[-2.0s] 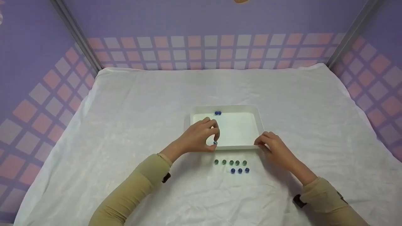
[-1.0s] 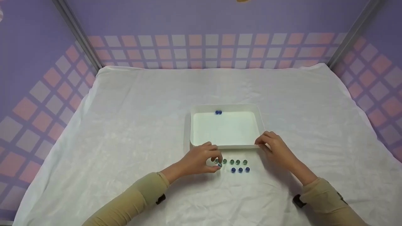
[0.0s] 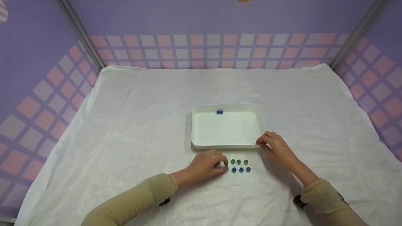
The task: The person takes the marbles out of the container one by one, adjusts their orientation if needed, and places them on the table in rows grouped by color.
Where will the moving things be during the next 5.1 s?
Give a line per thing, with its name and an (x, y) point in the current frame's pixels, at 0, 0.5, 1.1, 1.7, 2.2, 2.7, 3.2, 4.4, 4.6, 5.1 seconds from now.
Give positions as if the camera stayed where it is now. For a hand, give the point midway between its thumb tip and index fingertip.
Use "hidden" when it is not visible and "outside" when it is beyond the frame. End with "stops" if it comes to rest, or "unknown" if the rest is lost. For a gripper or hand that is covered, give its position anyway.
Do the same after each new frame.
left hand: (225, 165) (225, 167) (224, 166) (225, 167) (224, 167) (224, 166) (224, 166) (224, 130) (223, 121) (220, 109)

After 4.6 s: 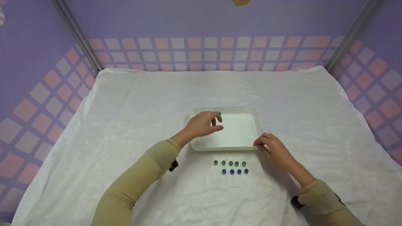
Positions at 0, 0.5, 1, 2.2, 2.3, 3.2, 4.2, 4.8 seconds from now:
blue glass marble: (216, 114) (216, 114) (216, 114) hidden hidden hidden (214, 118) (219, 130)
left hand: (220, 123) (217, 111) (217, 109) (212, 112) (211, 111) (209, 112) (212, 117) (217, 129)

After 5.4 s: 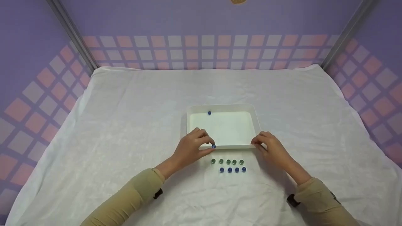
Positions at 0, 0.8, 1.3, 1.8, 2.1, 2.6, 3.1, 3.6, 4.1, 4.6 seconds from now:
blue glass marble: (214, 146) (214, 166) (214, 169) stops
left hand: (212, 145) (214, 164) (212, 167) (213, 168) (213, 168) (214, 168) (213, 168) (214, 168) (215, 163) (208, 142)

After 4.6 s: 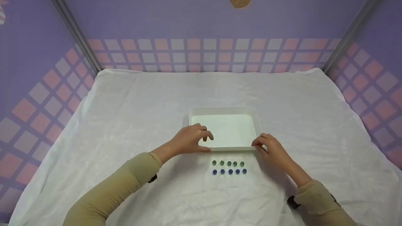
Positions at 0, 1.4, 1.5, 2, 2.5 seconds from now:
left hand: (209, 144) (196, 126) (196, 127) (198, 124) (198, 124)

